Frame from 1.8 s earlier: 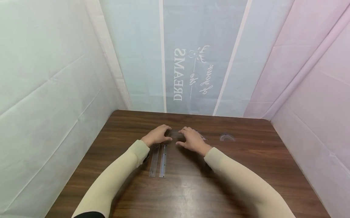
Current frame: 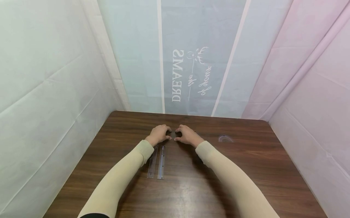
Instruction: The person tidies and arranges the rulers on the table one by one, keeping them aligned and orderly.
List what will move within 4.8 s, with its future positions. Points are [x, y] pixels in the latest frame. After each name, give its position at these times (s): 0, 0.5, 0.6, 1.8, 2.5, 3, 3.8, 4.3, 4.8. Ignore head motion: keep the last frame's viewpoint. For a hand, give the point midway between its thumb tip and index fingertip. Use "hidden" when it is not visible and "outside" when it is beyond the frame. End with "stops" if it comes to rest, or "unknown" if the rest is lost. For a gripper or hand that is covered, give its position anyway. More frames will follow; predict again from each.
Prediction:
clear protractor: [173, 135] [173, 135] [173, 135] [173, 135] [174, 137] [177, 141] [179, 148] [179, 154] [178, 161]
left hand: [173, 136] [173, 136] [173, 136] [173, 136] [175, 138] [179, 142] [181, 149] [179, 156] [179, 162]
right hand: [177, 137] [177, 137] [177, 137] [177, 137] [180, 139] [184, 143] [186, 151] [185, 158] [185, 164]

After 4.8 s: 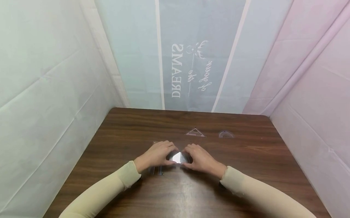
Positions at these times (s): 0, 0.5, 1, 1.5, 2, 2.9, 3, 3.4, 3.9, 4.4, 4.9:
clear protractor: [178, 158] [178, 165] [178, 168] [178, 169] [178, 170] [178, 170] [178, 170] [178, 169] [181, 171] stops
left hand: [179, 159] [178, 166] [178, 169] [178, 169] [178, 169] [178, 169] [178, 169] [178, 169] [179, 168] [183, 161] [195, 153]
right hand: [185, 161] [184, 168] [183, 170] [184, 170] [184, 171] [184, 170] [184, 170] [184, 170] [184, 169] [187, 162] [200, 154]

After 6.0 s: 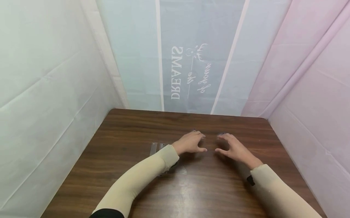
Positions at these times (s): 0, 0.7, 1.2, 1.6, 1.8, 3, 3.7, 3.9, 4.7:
left hand: [209, 144] [218, 145] [220, 145] [221, 143] [222, 142] [224, 138] stops
right hand: [220, 145] [228, 140] stops

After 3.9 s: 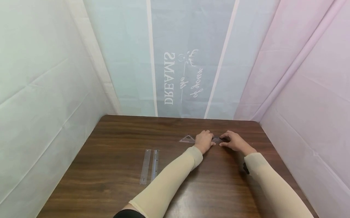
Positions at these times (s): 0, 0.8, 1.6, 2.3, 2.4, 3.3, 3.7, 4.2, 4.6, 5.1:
purple-tinted protractor: [217, 140] [216, 141] [214, 140] [204, 144] [202, 145] [196, 158] [195, 163] [194, 168] [194, 173] [194, 175]
left hand: [218, 142] [217, 141] [214, 140] [204, 144] [203, 145] [197, 160] [196, 164] [195, 170] [194, 174] [193, 178]
right hand: [223, 142] [223, 143] [221, 142] [212, 146] [210, 147] [203, 161] [202, 167] [201, 172] [201, 176] [200, 178]

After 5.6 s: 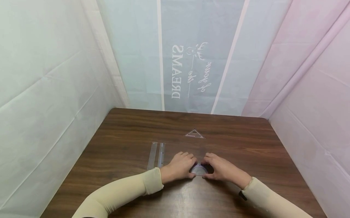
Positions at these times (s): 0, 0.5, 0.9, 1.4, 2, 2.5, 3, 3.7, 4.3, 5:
left hand: [197, 172] [197, 172] [197, 172] [197, 172] [197, 173] [199, 171] [197, 158] [192, 140] [193, 134] [195, 134]
right hand: [205, 173] [205, 173] [205, 173] [205, 173] [205, 173] [204, 173] [202, 162] [203, 144] [202, 137] [201, 135]

